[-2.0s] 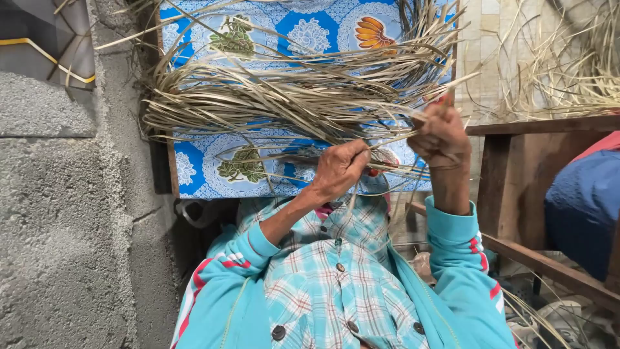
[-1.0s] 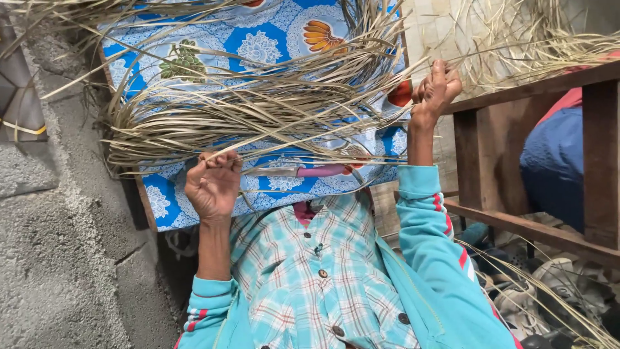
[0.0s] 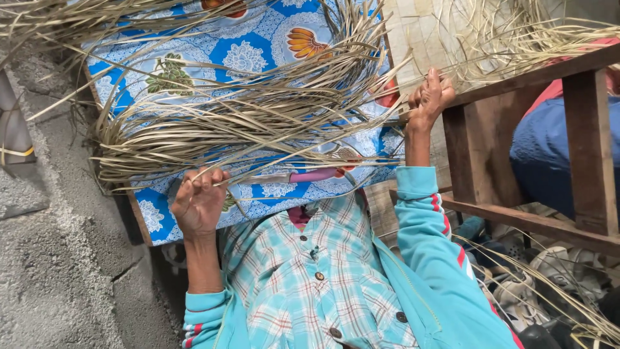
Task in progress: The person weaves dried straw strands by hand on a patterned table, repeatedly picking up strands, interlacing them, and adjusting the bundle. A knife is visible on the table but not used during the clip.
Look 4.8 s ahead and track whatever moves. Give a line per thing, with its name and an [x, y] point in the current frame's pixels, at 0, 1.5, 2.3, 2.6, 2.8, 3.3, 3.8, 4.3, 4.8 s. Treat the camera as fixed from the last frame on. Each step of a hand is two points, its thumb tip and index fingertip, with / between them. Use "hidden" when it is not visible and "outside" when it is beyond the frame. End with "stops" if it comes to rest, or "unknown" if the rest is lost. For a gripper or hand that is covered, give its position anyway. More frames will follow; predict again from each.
purple-handled knife: [289, 177] [307, 178] [270, 147] [303, 131] [321, 127] [365, 117] [299, 136] [301, 130] [384, 144]
small bunch of dried straw strands: [315, 139] [249, 154] [265, 156] [284, 153] [278, 159] [263, 142] [300, 140] [304, 137] [289, 134]
left hand: [191, 183]/[198, 188] [247, 161]/[244, 157] [266, 154]/[269, 155] [273, 162]/[278, 165] [265, 167]/[270, 172] [261, 138]/[260, 141] [290, 132]/[286, 132] [296, 132]/[295, 131] [269, 127]/[268, 126]
right hand: [432, 69]/[436, 76] [290, 183]/[291, 180] [270, 154]/[286, 158] [300, 130]/[309, 137] [366, 73]/[376, 84] [367, 121]/[377, 128] [301, 144]/[301, 153] [306, 133]/[302, 144] [395, 101]/[394, 122]

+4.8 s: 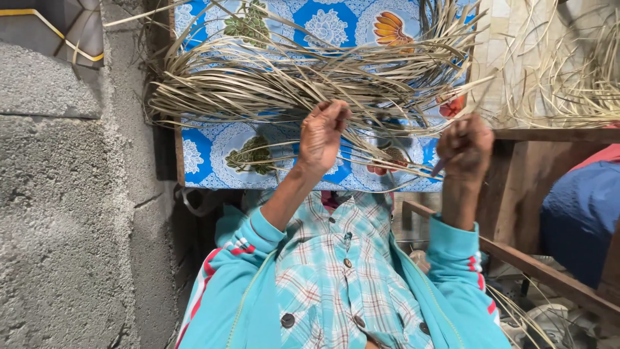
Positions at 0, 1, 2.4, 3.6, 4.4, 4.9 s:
purple-handled knife: [449, 155] [428, 99] [381, 114] stops
small bunch of dried straw strands: [354, 116] [312, 119] [316, 150] [327, 150] [323, 149] [230, 153]
left hand: [337, 103]/[336, 102] [317, 109]/[315, 118] [321, 151]/[322, 152] [326, 165]/[332, 165] [299, 172]/[303, 173] [220, 174]/[225, 174]
right hand: [473, 115]/[464, 136] [412, 99]/[422, 96] [318, 158]/[318, 151] [323, 150]/[317, 156] [401, 87]/[391, 94] [284, 152]/[287, 151]

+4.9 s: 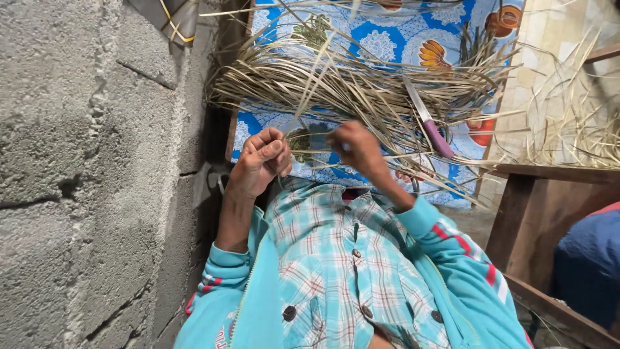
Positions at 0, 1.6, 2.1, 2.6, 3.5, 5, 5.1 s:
small bunch of dried straw strands: [292, 126] [367, 116] [369, 123] [381, 130] [383, 132] [383, 137] [384, 138]
left hand: [279, 142]/[282, 144] [365, 125]/[360, 122] [366, 129]/[366, 126] [376, 134]/[375, 127] [380, 132]/[378, 129] [378, 141]/[377, 136] [378, 143]/[377, 140]
right hand: [329, 141]/[331, 141] [520, 45]/[514, 56] unknown

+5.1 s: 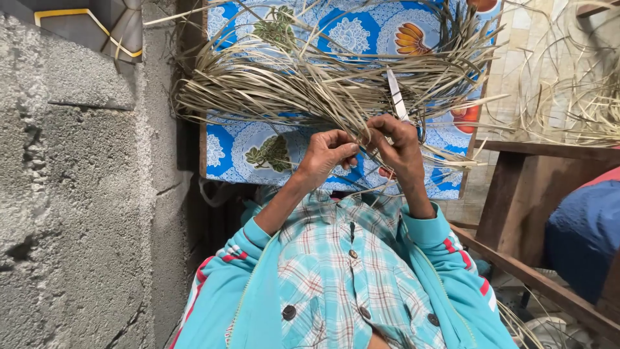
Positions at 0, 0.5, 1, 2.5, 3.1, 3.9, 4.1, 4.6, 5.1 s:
small bunch of dried straw strands: [361, 142] [361, 144] [358, 143] [353, 138] [350, 142] [347, 146] [348, 145] [350, 144] [354, 142]
left hand: [356, 146]/[356, 142] [356, 148]/[355, 145] [357, 146]/[355, 143] [352, 137]/[350, 136] [359, 148]/[356, 146] [351, 156]/[347, 152] [350, 152]/[348, 150] [349, 149]/[349, 146] [356, 148]/[354, 145]
right hand: [366, 131]/[363, 132] [363, 141]/[359, 142] [363, 144]/[359, 144] [358, 154]/[356, 140] [355, 153]/[350, 136] [351, 154]/[343, 145] [353, 150]/[344, 142] [352, 153]/[347, 142] [357, 147]/[355, 143]

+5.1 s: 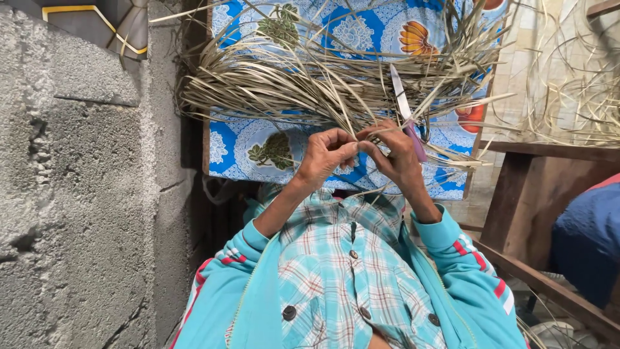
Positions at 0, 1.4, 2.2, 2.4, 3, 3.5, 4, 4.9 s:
small bunch of dried straw strands: [356, 141] [370, 133] [366, 139] [367, 139] [367, 146] [375, 148] [372, 146] [366, 141]
left hand: [359, 146]/[356, 143] [366, 137]/[367, 137] [363, 136]/[361, 138] [361, 134]/[361, 136] [363, 142]/[362, 143] [367, 141]/[366, 145] [364, 138]/[364, 145] [358, 132]/[358, 137]
right hand: [359, 145]/[358, 141] [372, 131]/[369, 130] [371, 139]/[371, 130] [369, 147]/[376, 138] [366, 157]/[365, 157] [392, 166]/[392, 169] [418, 166]/[420, 167] [420, 158]/[422, 157]

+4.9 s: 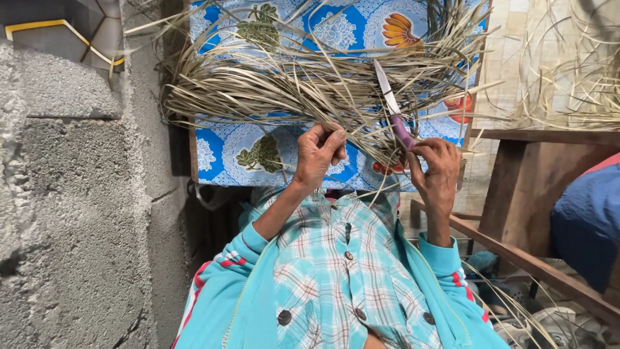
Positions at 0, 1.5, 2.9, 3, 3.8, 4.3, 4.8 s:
left hand: [344, 131]/[344, 136] [349, 137]/[348, 140] [351, 137]/[352, 142] [353, 139]/[354, 142] [352, 137]/[354, 147] [355, 142]/[357, 146] [354, 146]/[356, 149]
right hand: [409, 152]/[412, 151] [369, 148]/[366, 145] [359, 148]/[359, 146] [359, 147]/[359, 147] [358, 170]/[359, 162] [360, 153]/[362, 143] [355, 151]/[358, 132]

